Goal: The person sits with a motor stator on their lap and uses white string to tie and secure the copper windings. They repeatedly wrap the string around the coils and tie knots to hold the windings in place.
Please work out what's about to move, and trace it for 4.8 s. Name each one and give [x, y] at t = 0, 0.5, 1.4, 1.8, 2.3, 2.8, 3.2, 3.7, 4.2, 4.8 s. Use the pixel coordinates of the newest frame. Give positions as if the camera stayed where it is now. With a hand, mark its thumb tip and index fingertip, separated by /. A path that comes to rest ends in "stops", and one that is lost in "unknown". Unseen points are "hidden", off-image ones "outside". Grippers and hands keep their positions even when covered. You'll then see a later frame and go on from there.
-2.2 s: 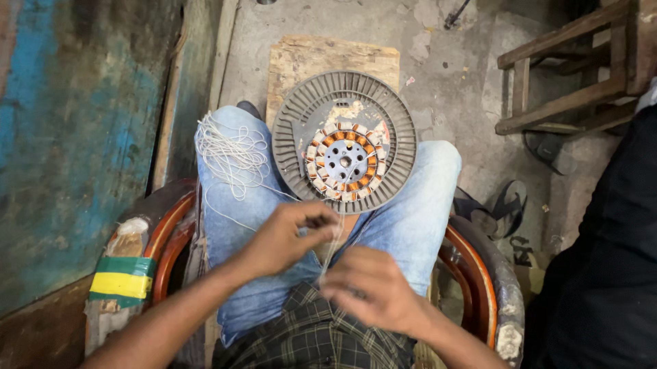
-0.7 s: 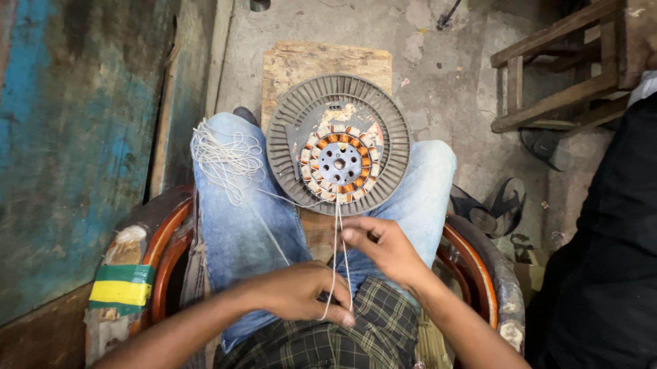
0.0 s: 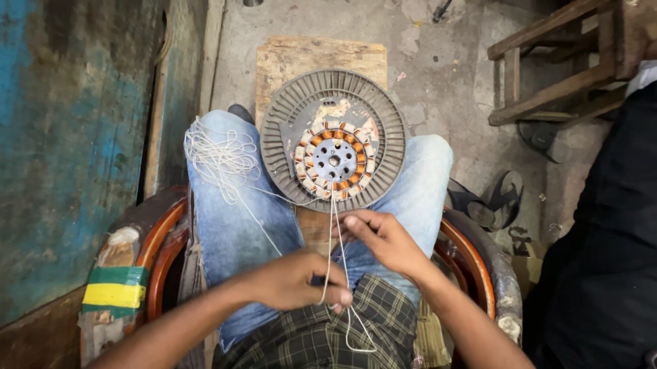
white string: [223, 161] [224, 164] [224, 164] [224, 166] [225, 166] [223, 167] [327, 249] [328, 245] [324, 271] [328, 276]
left hand: [347, 303]/[343, 308] [341, 248]/[346, 253] [343, 284]/[346, 290] [345, 278]/[340, 285] [340, 303]/[333, 308] [348, 281]/[345, 286] [339, 292]/[342, 290] [341, 274]/[332, 284] [323, 230]/[321, 250] [325, 238]/[333, 253]
right hand: [346, 228]/[337, 230] outside/[379, 362] [355, 273]/[353, 268] [353, 272]/[347, 270] [345, 273]/[335, 236] [360, 260]/[348, 256] [341, 312]/[352, 297] [342, 232]/[350, 221] [346, 248]/[344, 244] [336, 247]/[326, 245]

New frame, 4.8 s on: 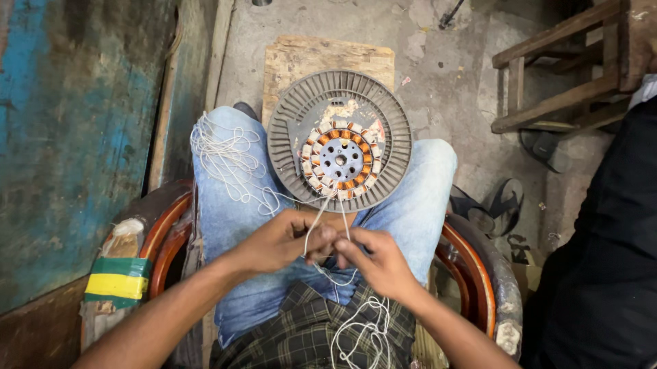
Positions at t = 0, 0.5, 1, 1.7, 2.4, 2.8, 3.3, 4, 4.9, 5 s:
white string: [331, 275] [340, 257] [336, 278] [360, 307] [350, 289] [358, 290] [346, 281] [350, 286] [352, 285] [366, 305]
left hand: [329, 237]/[337, 252] [342, 277]/[344, 284] [342, 268]/[352, 258] [343, 301]/[342, 306] [340, 236]/[347, 251] [340, 348]/[333, 345] [345, 249]/[343, 265] [334, 249]/[355, 247] [344, 267]/[346, 278] [340, 319]/[336, 324]
right hand: [339, 246]/[329, 244] [344, 258]/[340, 255] [355, 269]/[342, 249] [355, 257]/[351, 257] outside/[367, 365] [344, 243]/[335, 235] [361, 366]/[360, 362] outside [356, 356]/[357, 342] [343, 303]/[346, 283]

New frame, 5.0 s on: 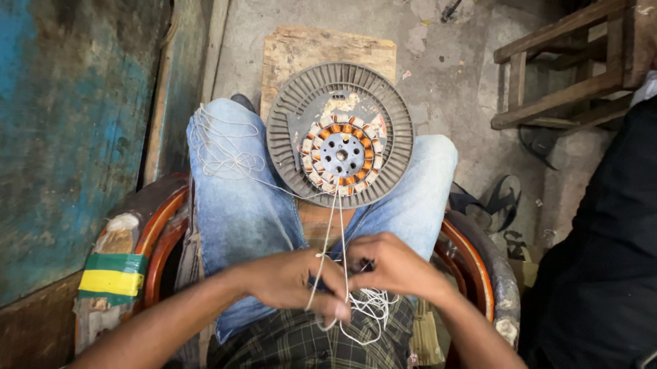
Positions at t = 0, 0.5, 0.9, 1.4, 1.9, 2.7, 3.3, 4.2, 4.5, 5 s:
white string: [365, 302] [362, 307] [357, 288] [362, 310] [365, 307] [361, 291] [359, 262] [373, 292] stops
left hand: [339, 317]/[335, 322] [343, 292]/[347, 291] [331, 225]/[348, 238] [347, 280]/[349, 289] [344, 309]/[348, 306] [338, 333]/[331, 333] [347, 269]/[340, 277] [339, 293]/[337, 288] [334, 331]/[339, 327] [329, 292]/[338, 291]
right hand: [342, 301]/[345, 280] [352, 277]/[338, 271] outside [355, 318]/[354, 304] [352, 270]/[343, 264] [349, 258]/[339, 230] [326, 317]/[319, 317] [349, 304]/[348, 299] [338, 236]/[351, 208] [363, 238]/[345, 241]

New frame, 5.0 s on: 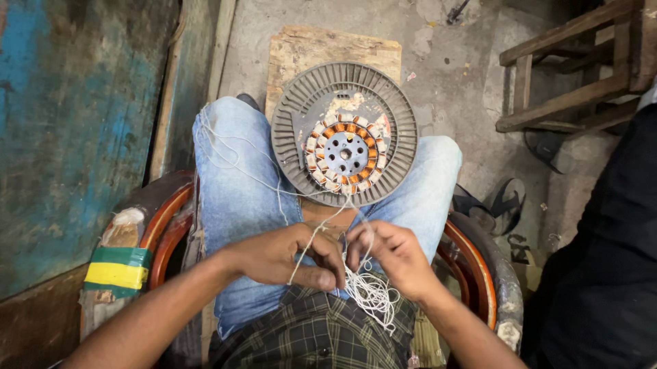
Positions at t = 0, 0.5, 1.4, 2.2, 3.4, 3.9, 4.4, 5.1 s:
white string: [370, 291] [356, 272] [362, 285] [366, 289] [372, 303] [372, 304] [370, 292] [370, 291]
left hand: [331, 289]/[340, 288] [339, 236]/[348, 256] [336, 236]/[344, 240] [341, 309]/[333, 314] [340, 303]/[340, 284] [342, 263]/[333, 270] [345, 315]/[347, 313] [347, 278]/[347, 282]
right hand: [365, 237]/[347, 240] [342, 320]/[331, 312] [348, 229]/[343, 223] [350, 241]/[341, 237] [353, 280]/[350, 282] [343, 291]/[340, 282] [355, 259]/[348, 256] [354, 232]/[344, 221]

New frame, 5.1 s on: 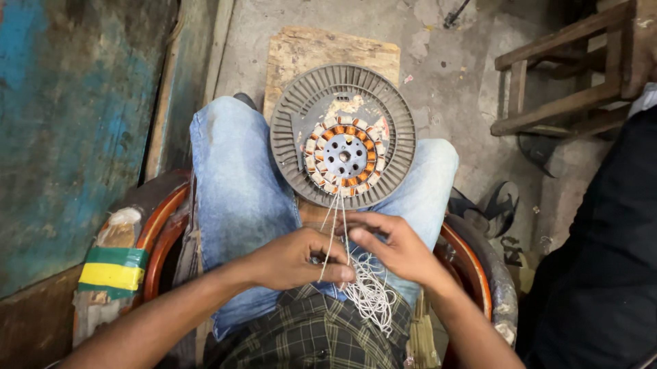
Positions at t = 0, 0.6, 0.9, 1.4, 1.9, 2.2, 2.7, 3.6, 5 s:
white string: [370, 293] [350, 273] [357, 272] [366, 285] [367, 285] [364, 281] [363, 278] [365, 283] [363, 273]
left hand: [347, 280]/[347, 285] [320, 201]/[335, 214] [330, 216]/[334, 202] [336, 214]/[338, 207] [326, 180]/[333, 161] [326, 186]/[327, 172] [330, 202]/[338, 176] [328, 201]/[337, 178] [348, 231]/[349, 222]
right hand: [354, 234]/[344, 223] [372, 307]/[364, 305] outside/[380, 358] [346, 228]/[347, 208] [343, 204]/[346, 197] [341, 169]/[347, 163] [343, 166]/[351, 161] [346, 170]/[357, 161] [390, 366]/[411, 348]

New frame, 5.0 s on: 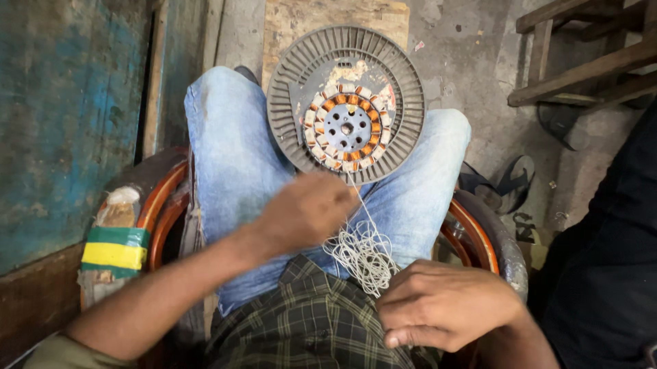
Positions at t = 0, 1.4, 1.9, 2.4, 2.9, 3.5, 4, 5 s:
white string: [363, 256] [360, 251] [377, 278] [365, 267] [369, 267] [333, 214] [303, 203] [303, 212]
left hand: [349, 213]/[349, 204] [287, 159]/[298, 162] [358, 228]/[370, 235] [329, 228]/[342, 240] [347, 271]/[347, 258] [95, 255]/[158, 254] [230, 190]/[237, 189] [340, 172]/[340, 161]
right hand: [390, 350]/[413, 331] outside/[336, 351] outside/[296, 357] [368, 235]/[371, 214] [436, 192]/[420, 187] [638, 153]/[636, 147] [355, 266]/[347, 252] [360, 189]/[362, 160]

